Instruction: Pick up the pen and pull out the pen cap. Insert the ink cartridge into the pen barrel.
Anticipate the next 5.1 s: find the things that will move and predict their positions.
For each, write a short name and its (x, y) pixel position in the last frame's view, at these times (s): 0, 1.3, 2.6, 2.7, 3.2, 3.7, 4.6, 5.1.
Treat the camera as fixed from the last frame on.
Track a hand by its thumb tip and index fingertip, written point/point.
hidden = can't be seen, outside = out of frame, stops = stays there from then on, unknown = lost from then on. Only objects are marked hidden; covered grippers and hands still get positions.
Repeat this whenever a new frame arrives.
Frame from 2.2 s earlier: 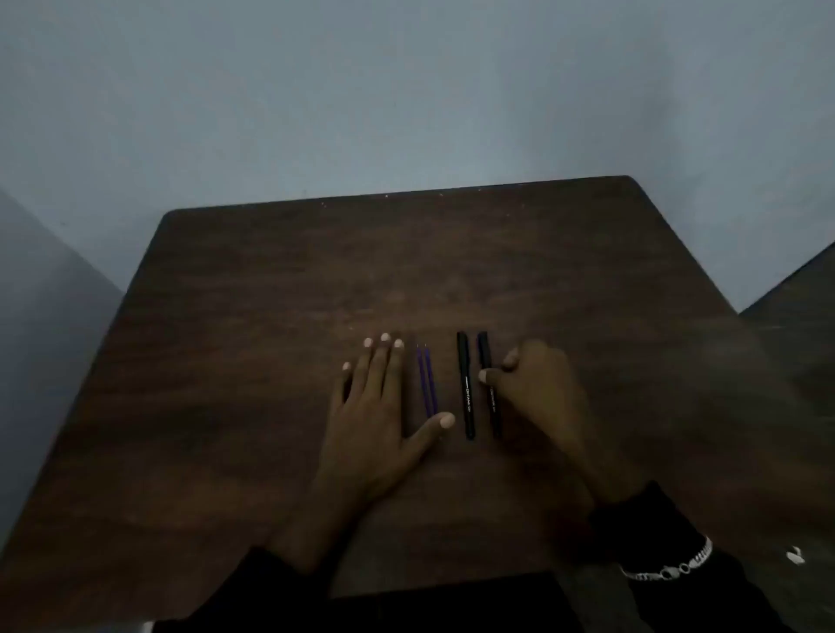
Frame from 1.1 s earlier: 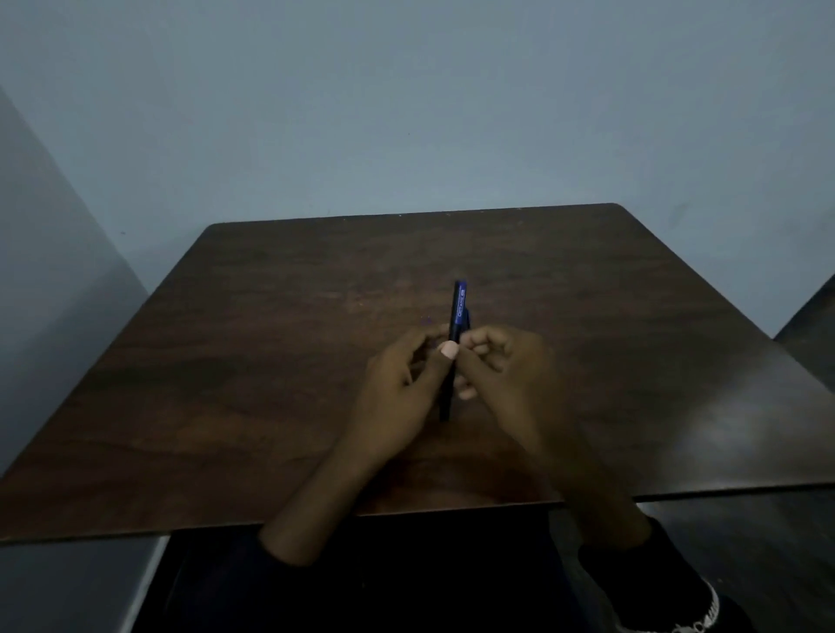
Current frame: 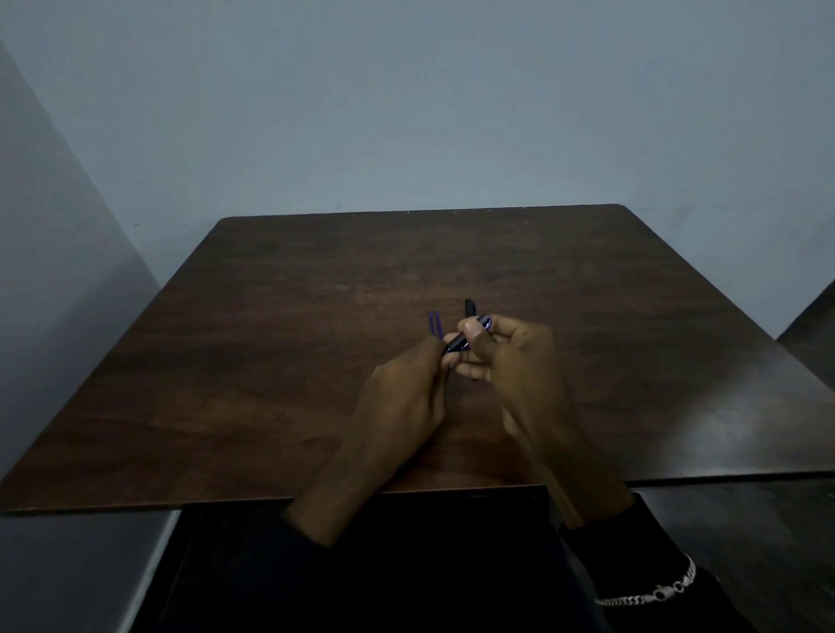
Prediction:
black pen barrel: (441, 355) (392, 338) (412, 357) (413, 360) (429, 365) stops
black pen cap: (471, 333) (530, 326) hidden hidden (539, 336) stops
black and blue pen tip section: hidden (411, 303) (447, 335) (447, 342) (450, 354) (450, 358) (464, 352) (468, 352)
left hand: (447, 358)/(442, 360) (398, 327)/(415, 331) (421, 350)/(417, 364) (425, 356)/(424, 363) (436, 367)/(433, 369) (426, 374)/(428, 378) (427, 373)/(430, 376) (429, 374)/(435, 370)
right hand: (467, 323)/(456, 330) (525, 332)/(538, 342) (477, 303)/(483, 327) (453, 317)/(466, 341) (453, 331)/(472, 368) (459, 335)/(467, 363) (453, 358)/(452, 352) (457, 352)/(451, 349)

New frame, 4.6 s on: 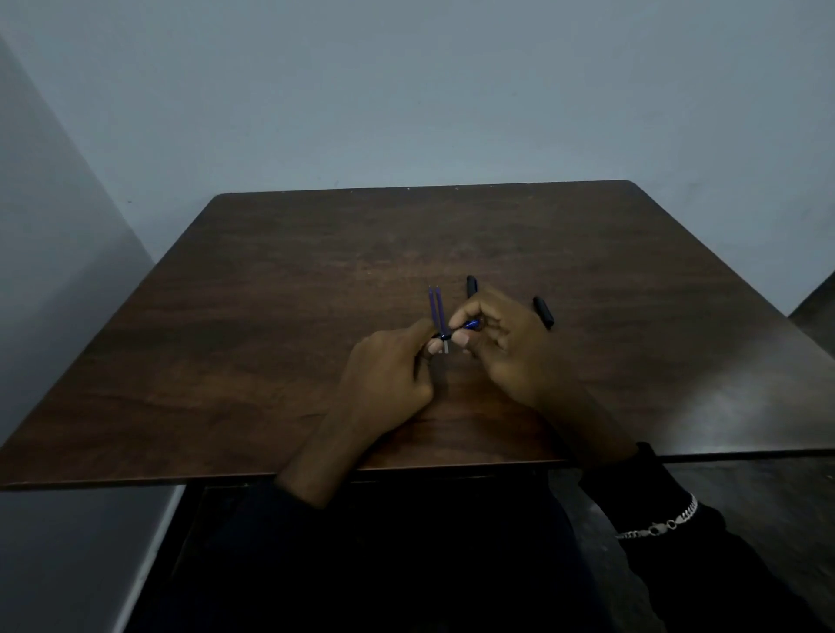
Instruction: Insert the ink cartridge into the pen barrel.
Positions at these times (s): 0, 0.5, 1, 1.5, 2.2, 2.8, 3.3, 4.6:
black and blue pen tip section: (466, 326) (469, 326) (467, 327) (469, 324) (468, 327) (458, 332) (470, 324) (578, 274)
left hand: (427, 348)/(431, 352) (430, 349)/(436, 346) (430, 352)/(430, 353) (430, 349)/(429, 352) (429, 350)/(430, 351) (432, 348)/(432, 349) (428, 352)/(429, 354) (434, 329)/(419, 358)
right hand: (454, 333)/(453, 327) (458, 326)/(452, 323) (458, 330)/(455, 326) (458, 328)/(456, 326) (456, 337)/(452, 307) (457, 309)/(459, 316) (454, 327)/(456, 309) (565, 272)/(583, 257)

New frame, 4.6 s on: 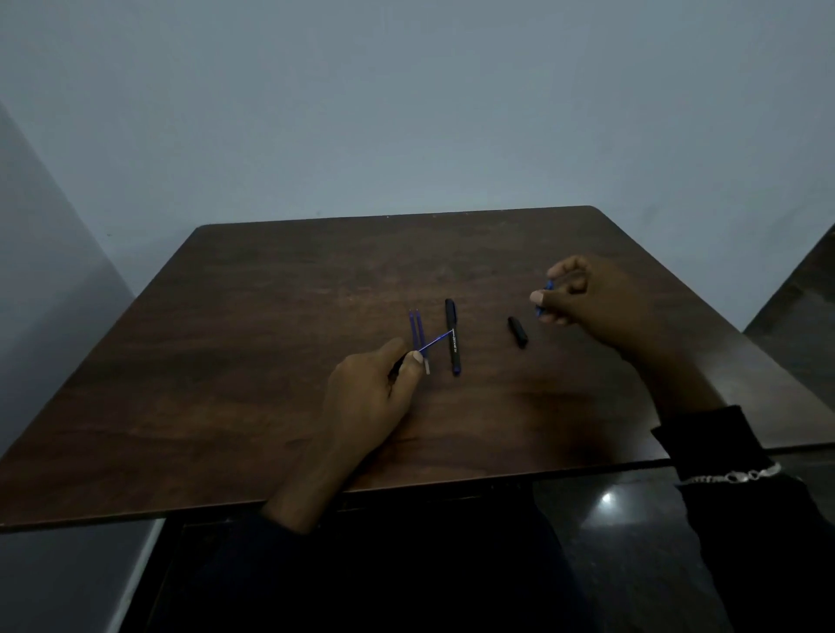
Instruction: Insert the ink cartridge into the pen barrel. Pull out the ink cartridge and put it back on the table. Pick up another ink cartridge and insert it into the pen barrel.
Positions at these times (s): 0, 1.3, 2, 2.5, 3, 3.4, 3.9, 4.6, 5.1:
black pen barrel: (397, 368) (394, 363) (395, 360) (285, 356) (282, 360) (280, 361) (293, 360) (358, 356) (359, 356)
black and blue pen tip section: (545, 295) (528, 333) stops
blue ink cartridge: (436, 341) (431, 333) (429, 320) (339, 336) stops
left hand: (414, 351)/(401, 380) (411, 345)/(401, 374) (406, 346)/(401, 366) (299, 342)/(296, 362) (294, 348)/(289, 368) (294, 348)/(288, 368) (309, 348)/(307, 370) (373, 345)/(369, 364) (375, 345)/(372, 362)
right hand: (534, 293)/(550, 279) (503, 279)/(501, 298) (441, 304)/(435, 312) (339, 312)/(348, 319) (333, 320)/(339, 323) (327, 312)/(338, 321) (423, 295)/(429, 301) (431, 329)/(434, 333) (415, 322)/(420, 327)

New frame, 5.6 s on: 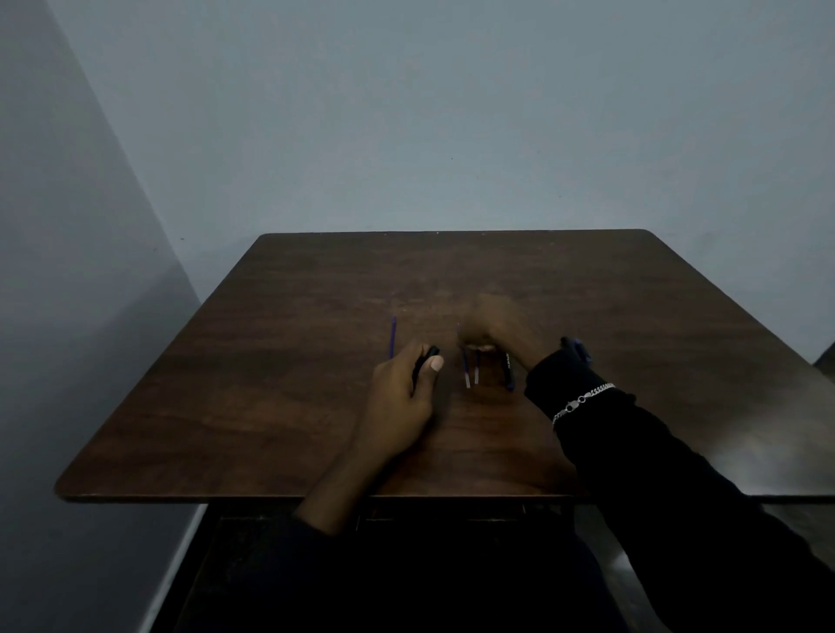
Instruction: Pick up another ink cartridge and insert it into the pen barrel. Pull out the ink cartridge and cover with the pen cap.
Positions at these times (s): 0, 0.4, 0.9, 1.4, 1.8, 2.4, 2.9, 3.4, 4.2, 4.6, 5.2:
black pen barrel: (419, 365) (422, 367) (420, 368) (420, 370) (416, 369) (414, 375) (422, 375) (455, 376) stops
black and blue pen tip section: (583, 352) (583, 352) (583, 352) (583, 352) (583, 352) (583, 352) (583, 352) (586, 351) (596, 351) (603, 329) (529, 315)
blue ink cartridge: (476, 356) (483, 296) (471, 299) (473, 303) (448, 332) (449, 337) (454, 348) (493, 344) (493, 350) stops
left hand: (434, 355)/(431, 374) (438, 357)/(436, 378) (434, 355)/(443, 372) (438, 356)/(451, 356) (435, 354)/(443, 365) (437, 356)/(450, 365) (442, 361)/(448, 385) (475, 362)/(484, 375) (475, 368)/(484, 381) (477, 369)/(480, 387) (478, 368)/(480, 387)
right hand: (457, 338)/(476, 334) (477, 288)/(490, 308) (472, 301)/(478, 320) (475, 304)/(479, 323) (448, 331)/(449, 342) (436, 344)/(434, 346) (462, 333)/(455, 336) (589, 345)/(584, 339) (596, 368)/(592, 356) (602, 336)/(596, 327) (524, 320)/(521, 307)

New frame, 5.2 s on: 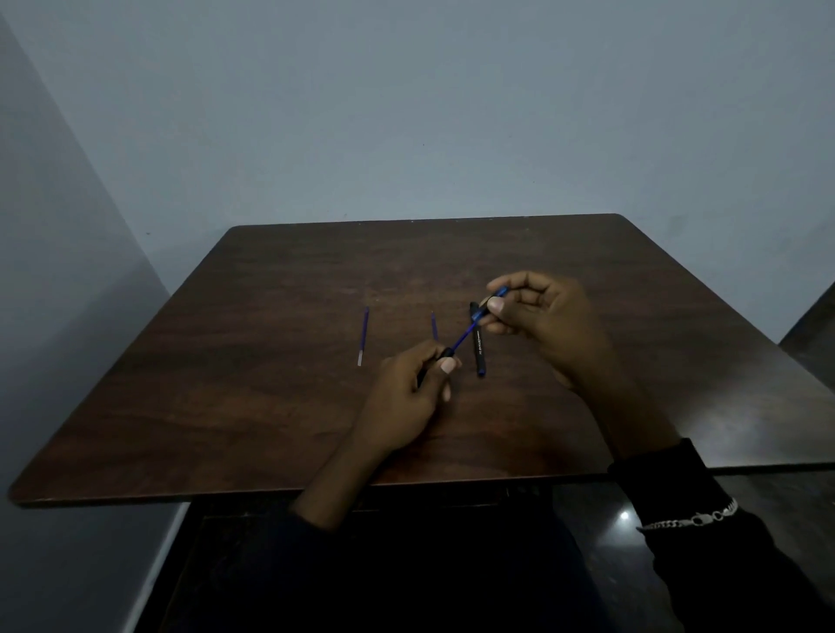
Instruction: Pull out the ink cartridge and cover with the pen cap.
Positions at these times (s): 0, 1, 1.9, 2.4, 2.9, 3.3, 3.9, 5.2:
black and blue pen tip section: (494, 299) (486, 309) (469, 342) (466, 351) (475, 346) (467, 358) (475, 349) (478, 350)
left hand: (447, 354)/(450, 374) (448, 356)/(450, 375) (449, 359)/(445, 385) (452, 361)/(447, 388) (455, 363)/(460, 381) (458, 365)/(470, 374) (455, 364)/(457, 384) (452, 365)/(447, 387)
right hand: (491, 304)/(488, 291) (488, 313)/(479, 299) (475, 345)/(468, 335) (461, 330)/(471, 348) (457, 344)/(459, 346) (456, 338)/(480, 369) (471, 366)/(460, 345) (468, 351)/(467, 346)

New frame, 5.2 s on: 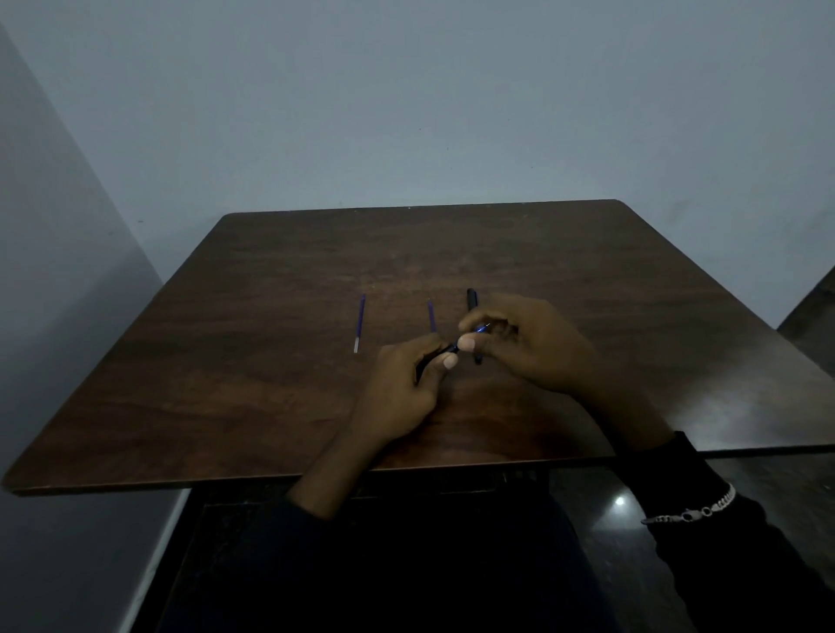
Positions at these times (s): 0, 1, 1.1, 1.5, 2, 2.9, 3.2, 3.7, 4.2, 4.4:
black pen barrel: (427, 360) (427, 357) (427, 356) (427, 356) (423, 356) (481, 345) (510, 337) (516, 344) (511, 340) (510, 337)
black pen cap: hidden (504, 285) (504, 291) (482, 307) (462, 324) (502, 288) (517, 290) (511, 301) (502, 297) (500, 300)
left hand: (449, 350)/(444, 372) (448, 344)/(439, 370) (448, 344)/(439, 371) (448, 346)/(438, 372) (439, 345)/(433, 370) (489, 318)/(489, 336) (506, 311)/(502, 322) (510, 305)/(504, 313) (506, 312)/(496, 311) (493, 300)/(486, 304)
right hand: (465, 336)/(464, 331) (502, 286)/(502, 267) (499, 293)/(503, 271) (474, 306)/(483, 282) (460, 318)/(473, 303) (505, 281)/(506, 263) (512, 297)/(520, 293) (525, 307)/(524, 313) (512, 302)/(514, 314) (508, 300)/(515, 315)

